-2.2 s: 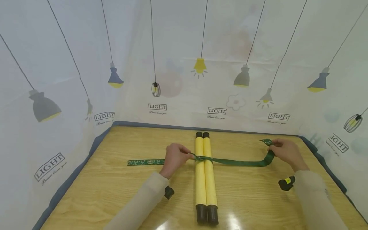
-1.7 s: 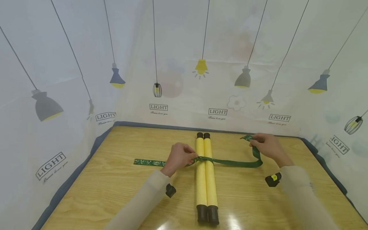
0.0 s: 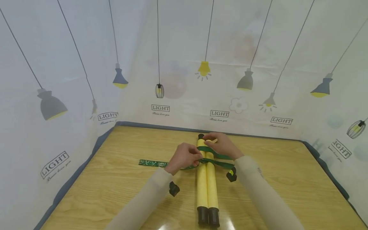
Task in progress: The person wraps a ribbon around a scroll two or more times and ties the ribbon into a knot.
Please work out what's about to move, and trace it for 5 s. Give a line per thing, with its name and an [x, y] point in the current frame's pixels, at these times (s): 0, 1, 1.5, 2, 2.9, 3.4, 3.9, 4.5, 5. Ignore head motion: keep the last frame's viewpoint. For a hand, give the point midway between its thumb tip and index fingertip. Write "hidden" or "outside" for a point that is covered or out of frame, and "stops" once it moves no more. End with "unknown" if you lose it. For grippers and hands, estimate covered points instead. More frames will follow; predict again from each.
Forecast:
left hand: [201, 155] [203, 151] [197, 145] [195, 147] [193, 150] [192, 149] [193, 159] [208, 175] [210, 174]
right hand: [203, 139] [200, 155] [202, 156] [203, 156] [204, 156] [204, 154] stops

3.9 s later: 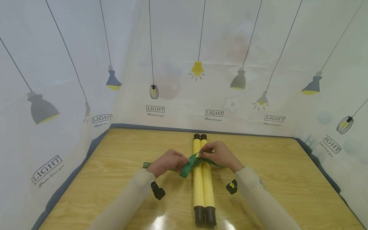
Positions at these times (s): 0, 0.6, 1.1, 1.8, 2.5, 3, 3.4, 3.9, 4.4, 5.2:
left hand: [189, 159] [204, 174] [206, 173] [200, 152] [197, 149] [196, 148] [196, 147] [193, 146] [192, 146] [190, 146]
right hand: [200, 152] [199, 152] [199, 152] [198, 153] [199, 151] [208, 163] [210, 175] [221, 177] [236, 183] [251, 191]

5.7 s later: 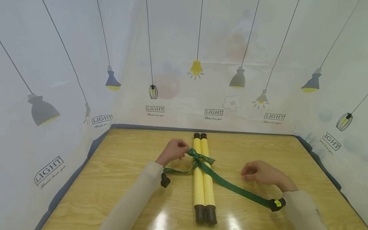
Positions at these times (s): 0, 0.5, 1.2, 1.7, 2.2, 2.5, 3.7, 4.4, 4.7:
green patterned ribbon: [199, 160] [200, 162] [204, 165] [206, 162] [207, 161] [206, 159] [204, 157] stops
left hand: [190, 147] [202, 152] [203, 164] [206, 161] [204, 155] [202, 153] [199, 153] [194, 150] [193, 149]
right hand: [239, 174] [221, 160] [205, 157] [206, 155] [206, 153] [205, 151] [206, 148] [213, 146] [219, 147]

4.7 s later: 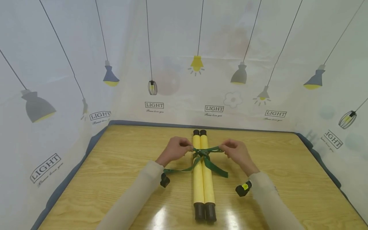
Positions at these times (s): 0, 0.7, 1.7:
left hand: [193, 146] [188, 148] [187, 152]
right hand: [219, 145] [231, 150] [236, 155]

